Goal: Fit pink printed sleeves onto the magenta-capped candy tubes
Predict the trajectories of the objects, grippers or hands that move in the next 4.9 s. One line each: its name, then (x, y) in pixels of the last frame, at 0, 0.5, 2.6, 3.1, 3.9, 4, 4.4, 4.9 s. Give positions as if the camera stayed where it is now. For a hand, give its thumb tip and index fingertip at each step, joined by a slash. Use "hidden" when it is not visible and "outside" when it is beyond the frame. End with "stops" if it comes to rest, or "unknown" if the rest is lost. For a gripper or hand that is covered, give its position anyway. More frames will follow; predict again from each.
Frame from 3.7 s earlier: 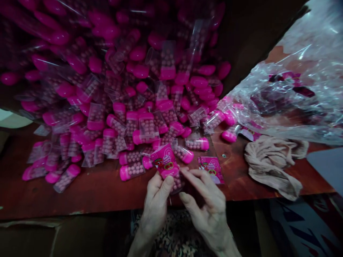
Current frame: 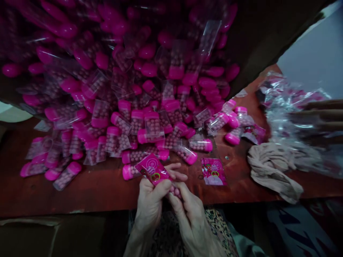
pink printed sleeve: (153, 170) (157, 162) hidden hidden hidden hidden hidden hidden
pink printed sleeve: (213, 171) (213, 171) (213, 170) (217, 170) (186, 177) stops
left hand: (172, 178)/(176, 179) (163, 172)/(172, 170) unknown
right hand: (172, 193)/(165, 193) (170, 186)/(164, 188) (219, 173)/(218, 169) (223, 181)/(220, 176) (192, 180)/(189, 178) (192, 180)/(188, 178) (243, 177)/(243, 170) (265, 174)/(261, 173)

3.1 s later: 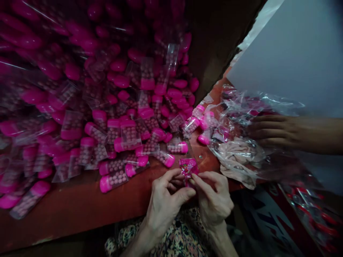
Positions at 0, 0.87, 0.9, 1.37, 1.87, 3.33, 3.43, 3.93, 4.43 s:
pink printed sleeve: (188, 169) (159, 180) (159, 181) (158, 182) (161, 180) (156, 180) stops
pink printed sleeve: hidden hidden hidden hidden hidden (212, 136) (209, 139) (207, 149) (207, 149)
left hand: (191, 185)/(185, 173) (164, 172)/(162, 172) (163, 173)/(162, 172) (159, 174)/(159, 174) (159, 172)/(158, 171) (154, 171)/(151, 169) stops
right hand: (195, 178)/(191, 174) (167, 182)/(165, 180) (168, 182)/(165, 181) (211, 172)/(211, 166) (226, 167)/(225, 167) (220, 153)/(212, 149) (217, 157)/(208, 148) (220, 168)/(213, 156) (218, 159)/(215, 151)

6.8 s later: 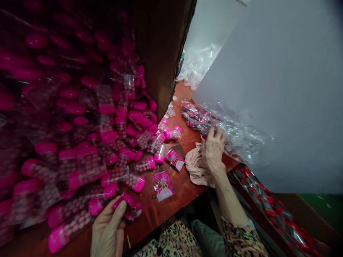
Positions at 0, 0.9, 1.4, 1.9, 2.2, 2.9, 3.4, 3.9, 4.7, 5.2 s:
pink printed sleeve: (129, 206) (129, 206) (130, 204) (130, 203) (135, 199) (116, 218) (108, 217) (113, 213) (100, 202) (101, 201)
magenta-capped candy tube: (145, 165) (145, 165) (145, 165) (145, 165) (145, 165) (145, 165) (140, 167) (142, 170) (130, 211) (120, 223)
clear plastic bag of sleeves: (222, 128) (209, 123) (200, 120) (201, 138) stops
left hand: (126, 203)/(121, 198) (129, 203)/(121, 197) (129, 199)/(123, 195) (127, 195)/(127, 192) (132, 191)/(135, 186) (110, 208)/(108, 210) (102, 209)/(99, 210) (104, 204)/(101, 202) (83, 196)/(88, 188) (87, 197)/(98, 193)

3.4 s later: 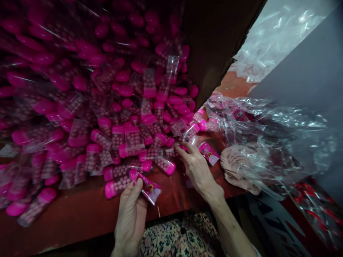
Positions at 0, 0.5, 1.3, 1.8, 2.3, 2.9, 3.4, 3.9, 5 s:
pink printed sleeve: (146, 186) (149, 184) (140, 172) (143, 172) (143, 166) (145, 167) (156, 167) (152, 164) (152, 165)
magenta-capped candy tube: (173, 152) (176, 155) (168, 186) (160, 193) (159, 188) (161, 186) (168, 188) (164, 185) (163, 186)
left hand: (142, 178)/(139, 178) (142, 175)/(140, 173) (128, 165)/(132, 159) (132, 165)/(139, 164) (149, 167)/(153, 166) (153, 173)/(160, 168) (163, 176)/(170, 170) (154, 171)/(167, 169) (152, 176)/(162, 170)
right hand: (184, 156)/(173, 147) (174, 160)/(173, 147) (169, 188)/(170, 176) (161, 195)/(162, 183) (162, 194)/(158, 181) (162, 192)/(160, 180) (166, 194)/(170, 188) (164, 188)/(168, 182) (165, 187)/(167, 183)

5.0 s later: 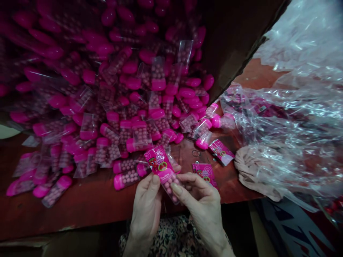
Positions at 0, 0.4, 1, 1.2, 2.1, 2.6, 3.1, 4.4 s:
pink printed sleeve: (159, 161) (162, 163) (162, 166) (161, 166) (153, 165) (153, 166) (153, 165) (168, 174)
magenta-capped candy tube: (171, 184) (172, 188) (172, 187) (171, 187) (167, 185) (168, 184) (165, 189) (173, 185)
left hand: (159, 173)/(170, 167) (162, 175)/(171, 169) (163, 180)/(169, 175) (163, 180)/(169, 175) (161, 174)/(163, 168) (155, 172)/(163, 170) (156, 174)/(168, 172) (169, 185)/(179, 188)
right hand: (173, 185)/(175, 181) (173, 188)/(176, 183) (173, 192)/(178, 184) (173, 189)/(176, 184) (169, 188)/(172, 183) (166, 192)/(170, 180) (166, 204)/(168, 181) (176, 195)/(182, 183)

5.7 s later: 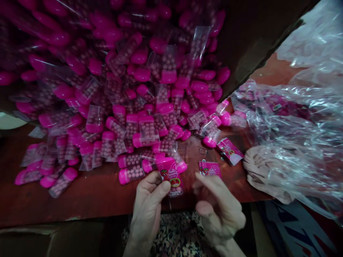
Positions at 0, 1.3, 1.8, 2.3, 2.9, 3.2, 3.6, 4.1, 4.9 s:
pink printed sleeve: (170, 177) (185, 185) hidden hidden hidden hidden hidden hidden hidden
magenta-capped candy tube: (173, 184) (187, 192) hidden hidden hidden hidden hidden hidden hidden
pink printed sleeve: (210, 170) (210, 170) (210, 170) (214, 174) (204, 181) (190, 189) (158, 185) (141, 186) (140, 180)
magenta-capped candy tube: (178, 161) (178, 161) (178, 161) (178, 161) (178, 161) (178, 161) (178, 161) (172, 173) (181, 186)
left hand: (171, 179)/(171, 170) (189, 193)/(185, 178) unknown
right hand: (192, 202)/(195, 171) (182, 166)/(182, 157) (220, 166)/(222, 158) (212, 174)/(209, 169) (197, 185)/(201, 178) (194, 187)/(195, 206) (188, 182)/(180, 183) (179, 181)/(168, 172) (175, 188)/(183, 185)

